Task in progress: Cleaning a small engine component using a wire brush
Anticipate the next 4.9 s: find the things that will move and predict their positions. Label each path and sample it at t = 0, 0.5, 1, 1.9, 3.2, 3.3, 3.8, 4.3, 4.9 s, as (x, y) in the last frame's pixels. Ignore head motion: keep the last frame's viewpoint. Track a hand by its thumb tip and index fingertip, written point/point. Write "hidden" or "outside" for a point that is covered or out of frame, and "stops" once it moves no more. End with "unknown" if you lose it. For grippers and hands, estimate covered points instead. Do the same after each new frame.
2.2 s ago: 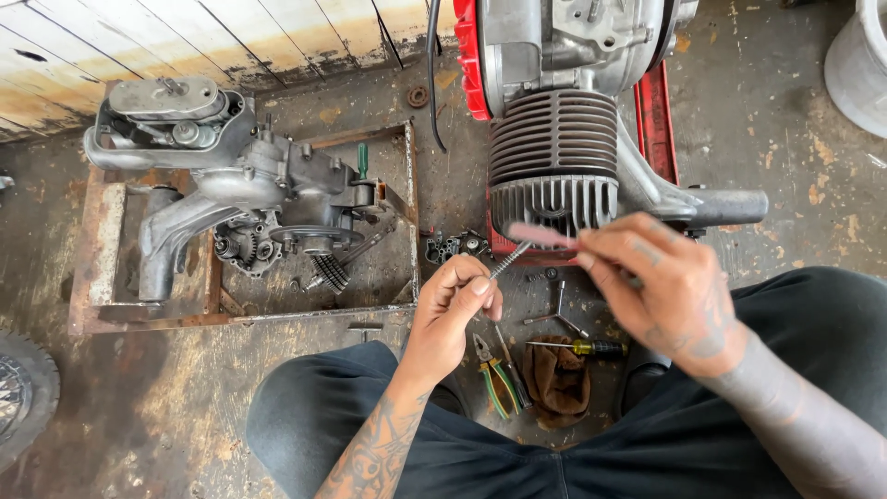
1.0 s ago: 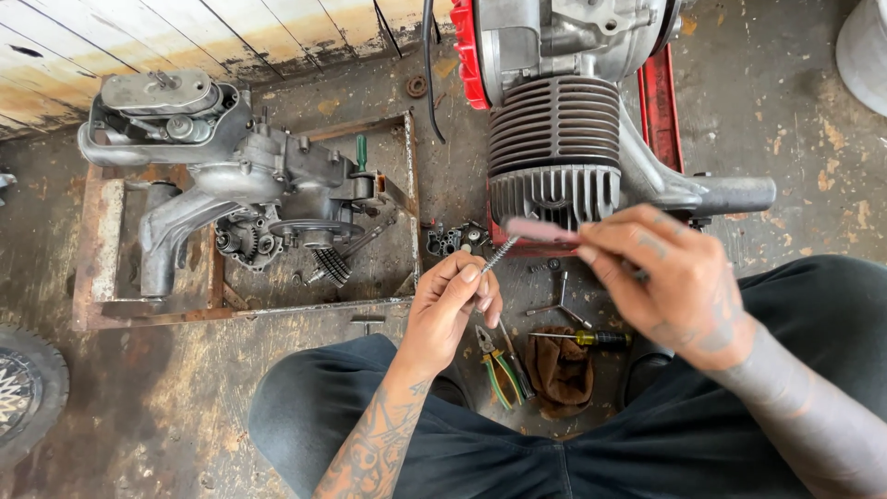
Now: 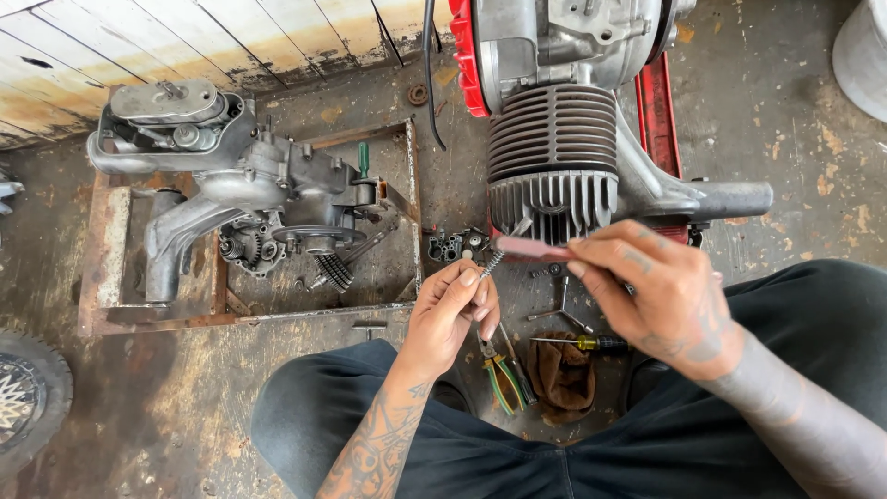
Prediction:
red-handled wire brush: (564, 254) (575, 240) (570, 243) (564, 257) (549, 279) (554, 270) (559, 262) (555, 268) (548, 281)
left hand: (472, 274)/(479, 303) (475, 276)/(479, 308) (476, 278)/(477, 313) (470, 283)/(462, 317) (468, 276)/(465, 312) (469, 277)/(466, 313) (482, 286)/(480, 319) (491, 293)/(485, 314) (504, 302)/(512, 294)
right hand: (583, 262)/(581, 247) (589, 255)/(588, 241) (585, 258)/(583, 241) (577, 275)/(574, 255) (562, 293)/(556, 269) (567, 284)/(561, 262) (574, 280)/(568, 259) (571, 282)/(565, 260) (564, 293)/(556, 270)

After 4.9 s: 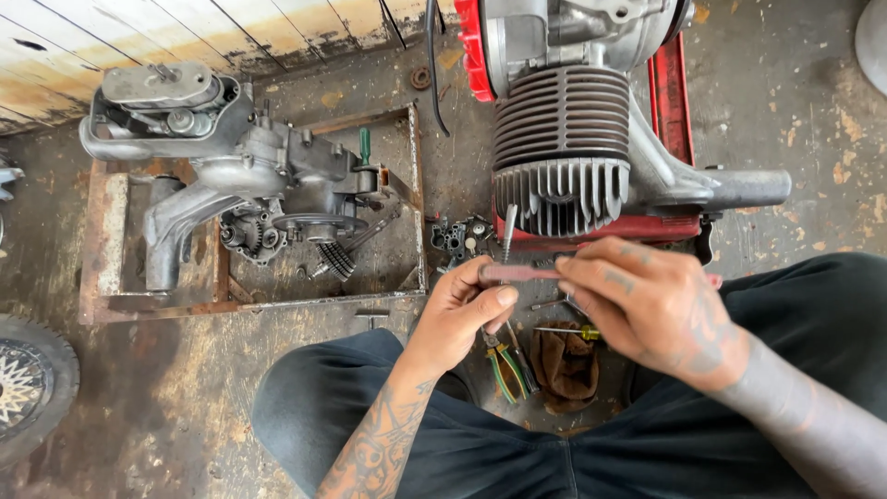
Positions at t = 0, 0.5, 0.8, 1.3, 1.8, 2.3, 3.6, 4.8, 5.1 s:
red-handled wire brush: (554, 274) (563, 265) (570, 255) (565, 258) (577, 246) (557, 279) (579, 253) stops
thin metal rod with spring: (504, 258) (501, 275) (504, 272) (510, 270) (539, 294) (516, 269) (524, 275) stops
left hand: (509, 295)/(516, 287) (512, 299)/(491, 305) (516, 298)/(494, 304) (515, 294)/(492, 309) (536, 324)/(512, 338) (509, 280)/(514, 274) (515, 291)/(531, 285) (518, 294)/(522, 277) (517, 289)/(526, 278)
right hand: (571, 287)/(563, 263) (577, 277)/(571, 258) (583, 267)/(577, 246) (582, 271)/(573, 249) (578, 261)/(575, 264) (554, 299)/(549, 306) (598, 265)/(589, 243) (595, 262)/(588, 245) (589, 267)/(583, 248)

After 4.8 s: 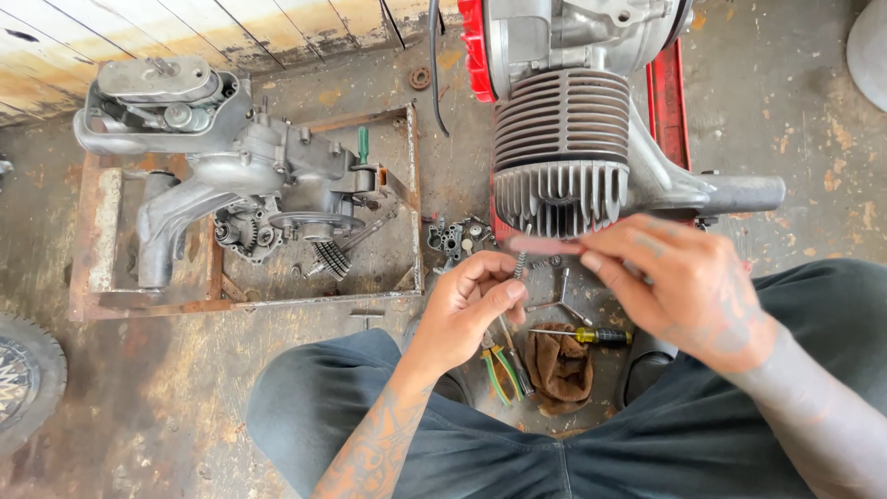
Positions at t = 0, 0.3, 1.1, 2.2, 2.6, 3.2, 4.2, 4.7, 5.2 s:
red-handled wire brush: (577, 248) (574, 254) (575, 250) (593, 231) (588, 234) (580, 275) (575, 261) (571, 255) (569, 283)
left hand: (516, 292)/(520, 274) (515, 287)/(525, 276) (508, 282)/(530, 277) (514, 292)/(517, 278) (514, 293)/(517, 279) (518, 297)/(533, 273) (507, 277)/(527, 271) (514, 288)/(529, 256) (523, 303)/(533, 252)
right hand: (596, 261)/(589, 244) (590, 266)/(584, 247) (596, 261)/(587, 244) (624, 243)/(609, 219) (624, 243)/(606, 224) (599, 295)/(552, 248) (588, 273)/(579, 247) (585, 268)/(574, 245) (584, 296)/(568, 271)

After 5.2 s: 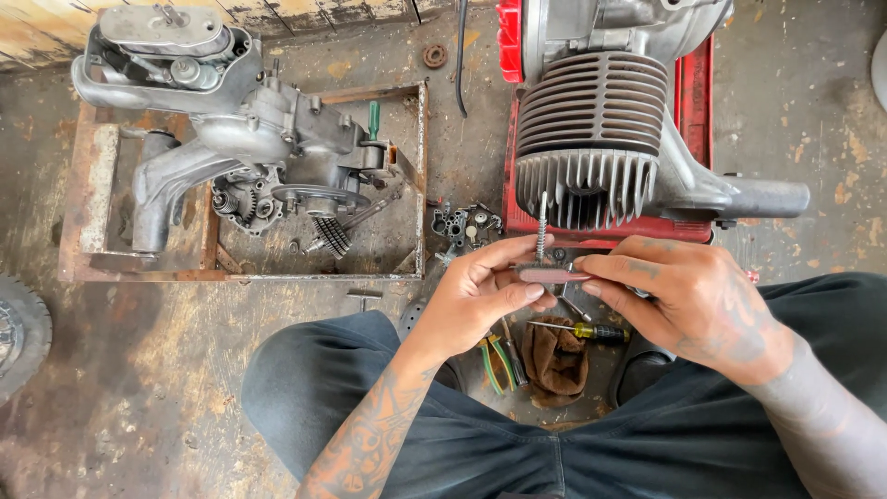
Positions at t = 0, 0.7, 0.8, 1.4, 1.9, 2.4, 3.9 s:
red-handled wire brush: (583, 276) (639, 246) (644, 251) (694, 306) (715, 348) (724, 362) (729, 327)
thin metal rod with spring: (542, 245) (451, 201) (444, 204) (439, 191) (459, 273) hidden hidden
left hand: (533, 294)/(546, 243) (456, 228)/(463, 206) (449, 225)/(452, 210) (439, 206)/(441, 198) (460, 283)/(460, 277) (479, 274)/(482, 263) (564, 297)/(554, 298)
right hand: (598, 290)/(584, 263) (638, 258)/(632, 231) (643, 264)/(637, 238) (689, 321)/(686, 290) (716, 363)/(712, 329) (727, 380)/(723, 350) (725, 337)/(726, 313)

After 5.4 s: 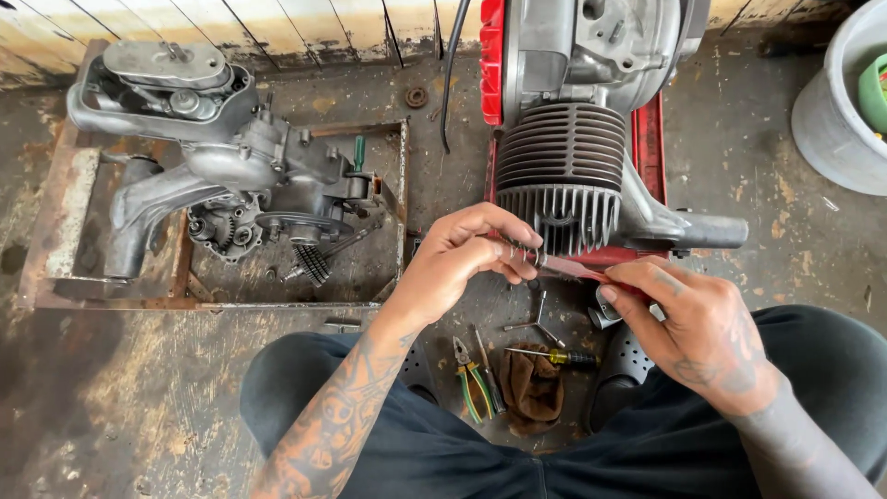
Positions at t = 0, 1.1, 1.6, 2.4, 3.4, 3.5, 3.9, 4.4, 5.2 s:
red-handled wire brush: (600, 277) (599, 287) (620, 262) (588, 284) (587, 309) (586, 310) (579, 311) (585, 312) (579, 306)
wide metal coil spring: (517, 251) (528, 258) (507, 251) (505, 269) (511, 282) (509, 282) (505, 282) (506, 286) (507, 291)
left hand: (497, 247)/(524, 237) (524, 273)/(544, 248) (515, 273)/(528, 243) (506, 285)/(521, 266) (510, 294)/(528, 280) (510, 296)/(527, 279) (508, 297)/(525, 280) (506, 300)/(526, 283) (508, 308)/(530, 289)
right hand: (610, 293)/(612, 275) (613, 302)/(603, 292) (626, 278)/(628, 256) (602, 298)/(594, 280) (592, 322)/(585, 313) (589, 322)/(584, 315) (585, 315)/(577, 313) (589, 333)/(583, 313) (590, 318)/(583, 306)

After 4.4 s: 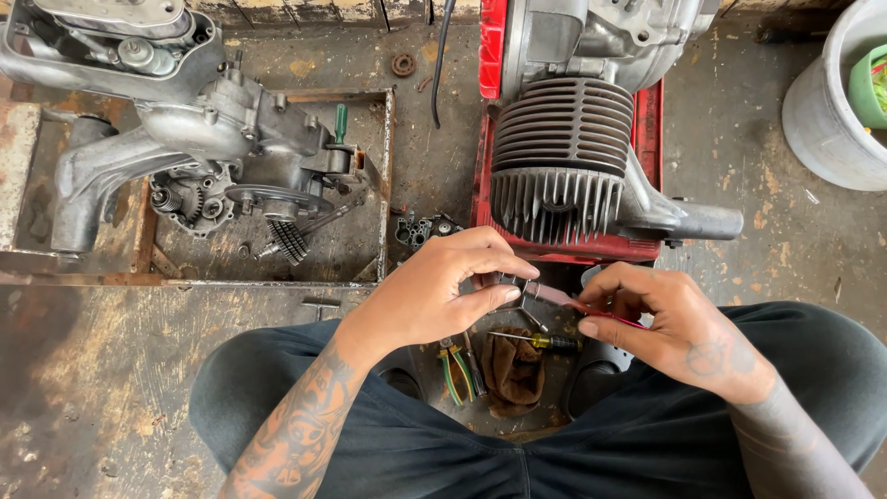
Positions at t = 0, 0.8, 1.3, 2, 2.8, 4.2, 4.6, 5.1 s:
red-handled wire brush: (588, 309) (582, 303) (587, 306) (582, 304) (590, 294) (583, 298) (579, 290) (584, 290)
left hand: (507, 297)/(528, 279) (508, 305)/(533, 285) (503, 308)/(533, 284) (505, 305)/(517, 275) (496, 298)/(521, 277) (491, 295)/(502, 275) (494, 290)/(511, 267) (487, 288)/(514, 261)
right hand: (591, 331)/(585, 310) (593, 316)/(586, 302) (598, 323)/(600, 307) (597, 322)/(589, 307) (615, 316)/(598, 290) (611, 327)/(604, 295) (608, 320)/(589, 286) (611, 315)/(602, 283)

